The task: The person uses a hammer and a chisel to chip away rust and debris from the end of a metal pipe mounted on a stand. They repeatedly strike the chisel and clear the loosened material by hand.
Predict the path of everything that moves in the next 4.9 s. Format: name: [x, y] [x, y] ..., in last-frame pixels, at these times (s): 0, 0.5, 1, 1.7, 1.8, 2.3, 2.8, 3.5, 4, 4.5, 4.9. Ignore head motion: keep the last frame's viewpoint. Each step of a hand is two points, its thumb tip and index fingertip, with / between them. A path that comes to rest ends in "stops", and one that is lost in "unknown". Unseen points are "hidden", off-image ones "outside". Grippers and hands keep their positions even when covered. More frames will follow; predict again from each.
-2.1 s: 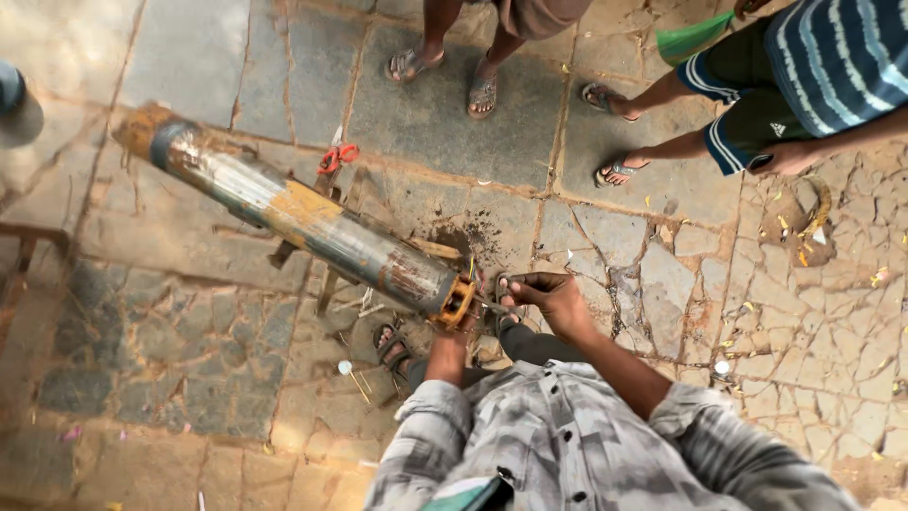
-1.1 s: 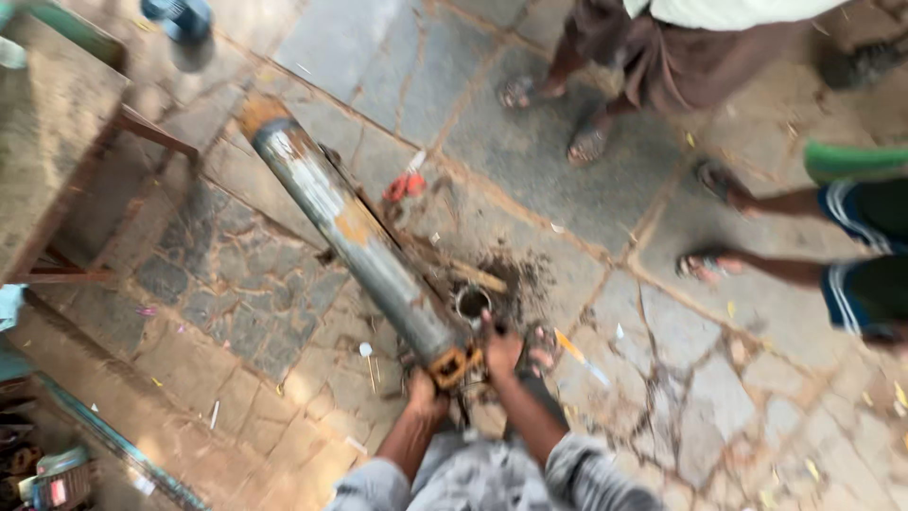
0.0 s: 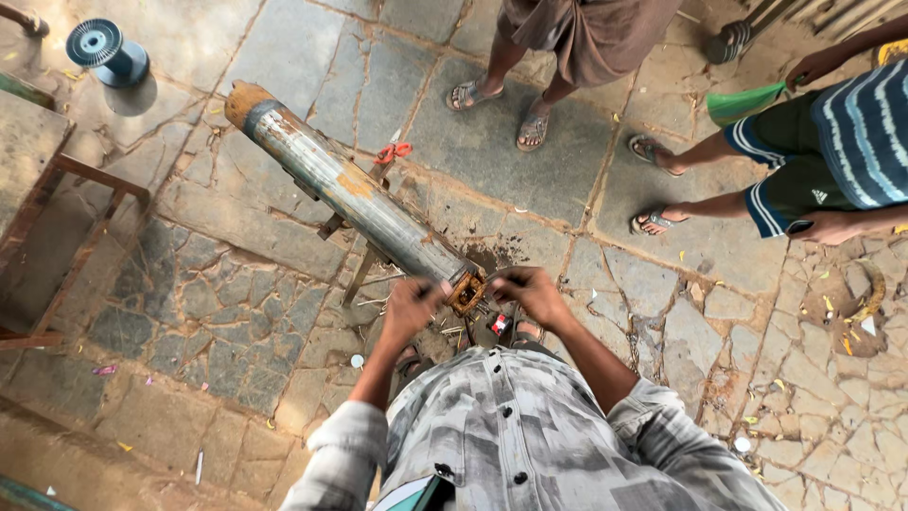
small dark sandpaper piece: [430, 291] [428, 214] [434, 212] [432, 202] [428, 203] [432, 209] [430, 212] [439, 200] [434, 206] [435, 207] [442, 208]
left hand: [446, 288]/[443, 298] [442, 210]/[434, 210] [441, 203]/[433, 205] [437, 192]/[430, 195] [435, 193]/[429, 194] [439, 197]/[432, 201] [436, 198]/[428, 202] [442, 191]/[435, 194] [439, 193]/[430, 200] [439, 198]/[431, 203] [445, 198]/[436, 201]
right hand: [492, 285]/[487, 285] [484, 274]/[483, 265] [449, 308]/[470, 270] [443, 314]/[464, 276] [454, 310]/[470, 279] [475, 295]/[477, 253] [475, 297]/[480, 259] [456, 318]/[461, 271] [482, 289]/[472, 266] [496, 278]/[498, 274] [483, 276]/[482, 259]

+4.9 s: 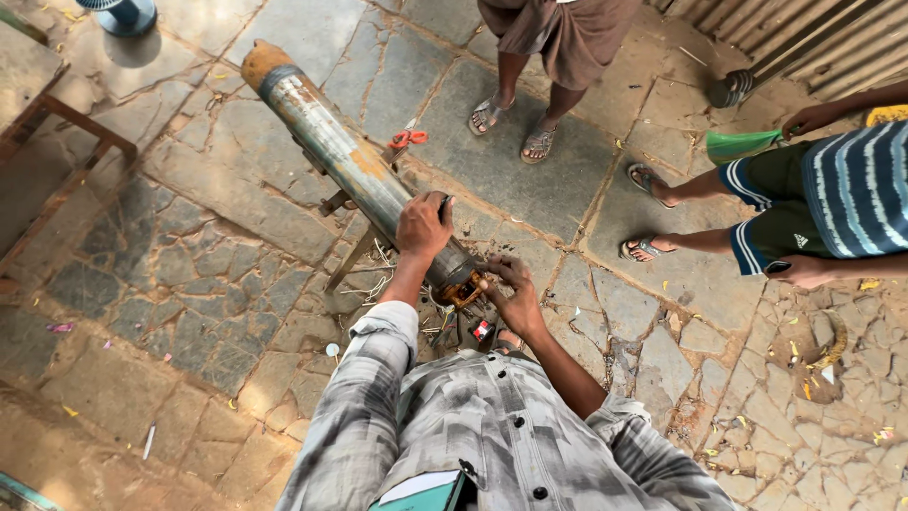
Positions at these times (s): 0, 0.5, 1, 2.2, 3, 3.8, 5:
right hand: [479, 284]/[479, 267] [470, 316]/[473, 276] [466, 315]/[466, 276] [449, 318]/[468, 269] [454, 322]/[457, 289] [456, 318]/[466, 277] [447, 327]/[452, 295]

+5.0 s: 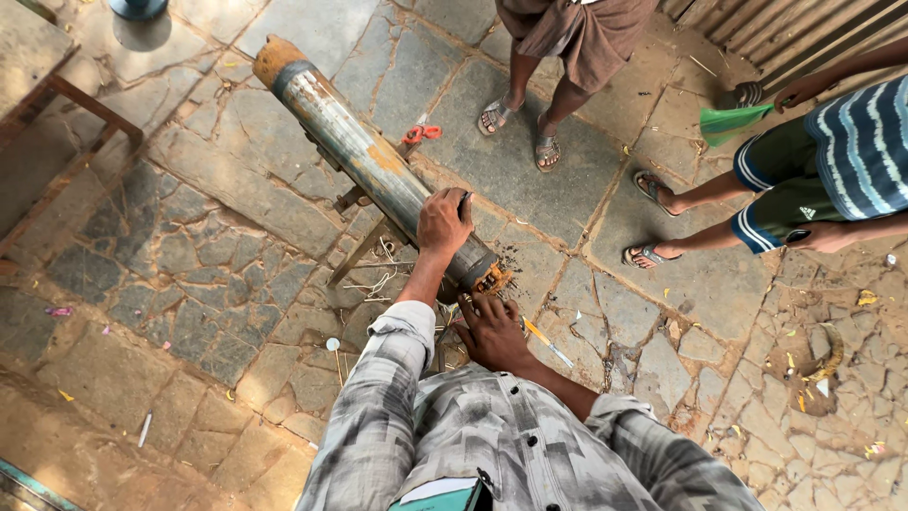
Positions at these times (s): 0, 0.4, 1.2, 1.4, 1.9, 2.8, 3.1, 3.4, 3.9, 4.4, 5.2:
rusty metal pipe (cylindrical pump body): [377, 162] [377, 162] [373, 183] [385, 191] [385, 186] [380, 173] stops
small dark sandpaper piece: [463, 207] [395, 289] hidden hidden hidden [467, 337] [410, 291] [437, 208] [449, 204] stops
left hand: [469, 196]/[461, 196] [396, 280]/[401, 277] [463, 303]/[480, 300] [456, 315]/[481, 312] [434, 330]/[440, 333] [467, 341]/[467, 357] [433, 290]/[419, 310] [457, 202]/[444, 201] [463, 198]/[449, 202] stops
right hand: [455, 329]/[460, 296] [535, 276]/[547, 260] [520, 274]/[532, 279] [521, 282]/[526, 283] [515, 284]/[506, 288] [472, 351]/[466, 339] [527, 292]/[515, 290] [535, 266]/[507, 279] [470, 305]/[481, 266] [450, 309]/[479, 265] [462, 309]/[475, 269]

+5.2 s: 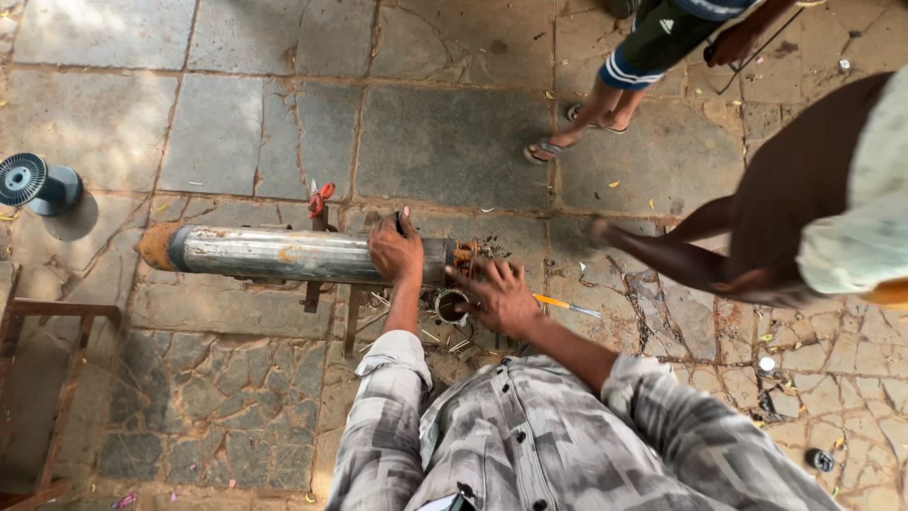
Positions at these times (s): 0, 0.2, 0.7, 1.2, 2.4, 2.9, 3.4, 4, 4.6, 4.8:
right hand: [457, 313]/[450, 273] [461, 310]/[444, 268] [456, 306]/[453, 262] [458, 322]/[448, 281] [460, 304]/[457, 260] [467, 295]/[459, 259] [462, 290]/[458, 262] [459, 321]/[446, 282] [462, 298]/[456, 259] [460, 304]/[450, 267]

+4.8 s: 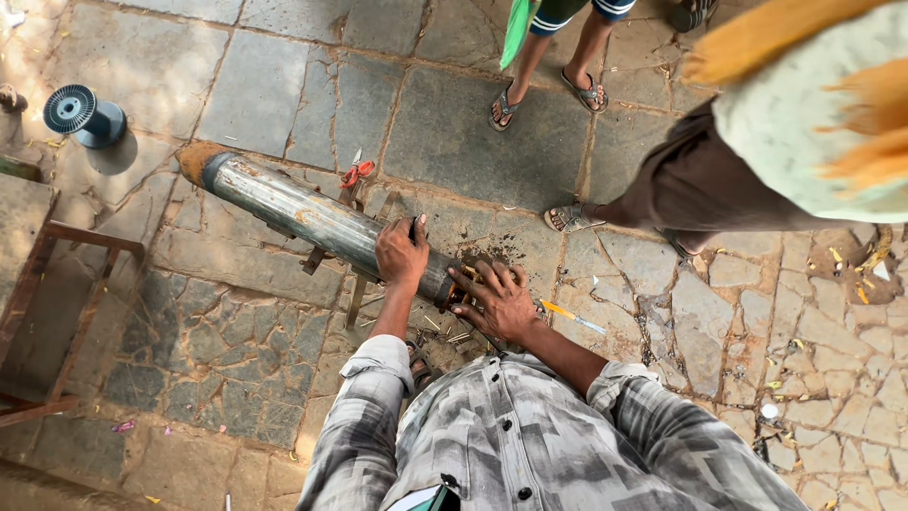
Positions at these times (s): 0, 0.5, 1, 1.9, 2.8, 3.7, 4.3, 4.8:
small dark sandpaper piece: [414, 230] [413, 228] [414, 231] [412, 236] [414, 234] [414, 239] [362, 277] hidden
left hand: [419, 217]/[410, 227] [417, 218]/[411, 226] [416, 219]/[408, 226] [417, 224]/[411, 230] [420, 223]/[413, 230] [419, 229]/[413, 234] [364, 266]/[371, 262] [454, 299]/[473, 288]
right hand: [454, 311]/[451, 271] [451, 321]/[452, 277] [460, 316]/[448, 283] [464, 297]/[458, 269] [455, 334]/[448, 291] [468, 283]/[472, 286] [517, 244]/[498, 251] [498, 249]/[501, 249]

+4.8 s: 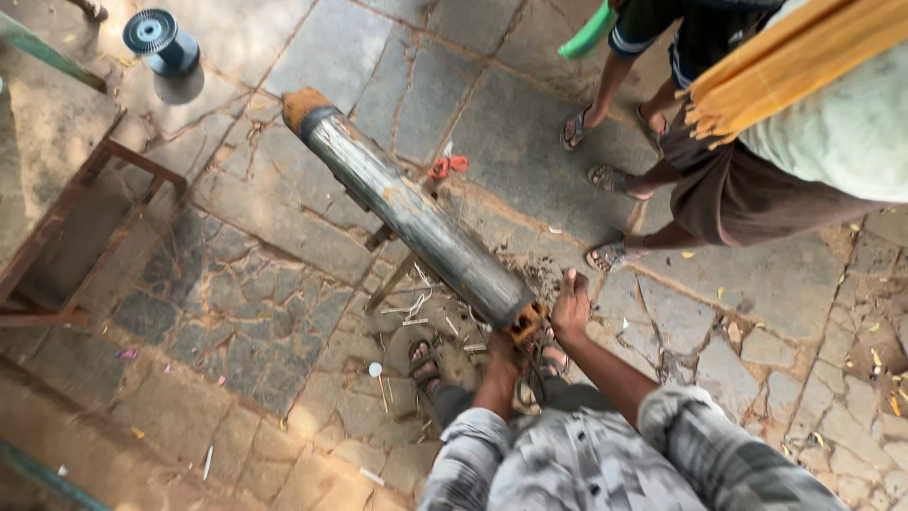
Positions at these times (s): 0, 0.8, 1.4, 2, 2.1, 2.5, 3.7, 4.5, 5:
rusty metal pipe (cylindrical pump body): [411, 213] [425, 225] [412, 207] stops
small dark sandpaper piece: hidden hidden hidden [512, 345] [515, 344] [449, 309] [485, 241] stops
left hand: [501, 308]/[522, 302] [485, 337]/[506, 334] [463, 348]/[469, 353] [497, 334]/[519, 349] [505, 339]/[520, 357] [467, 297]/[462, 321] [500, 232]/[487, 236] stops
right hand: [565, 272]/[562, 272] [559, 305]/[563, 303] [626, 281]/[619, 277] [528, 363]/[522, 337] [529, 355]/[526, 334] [575, 302]/[566, 295] [516, 327]/[529, 300] [510, 339]/[520, 301] [490, 356]/[507, 305]

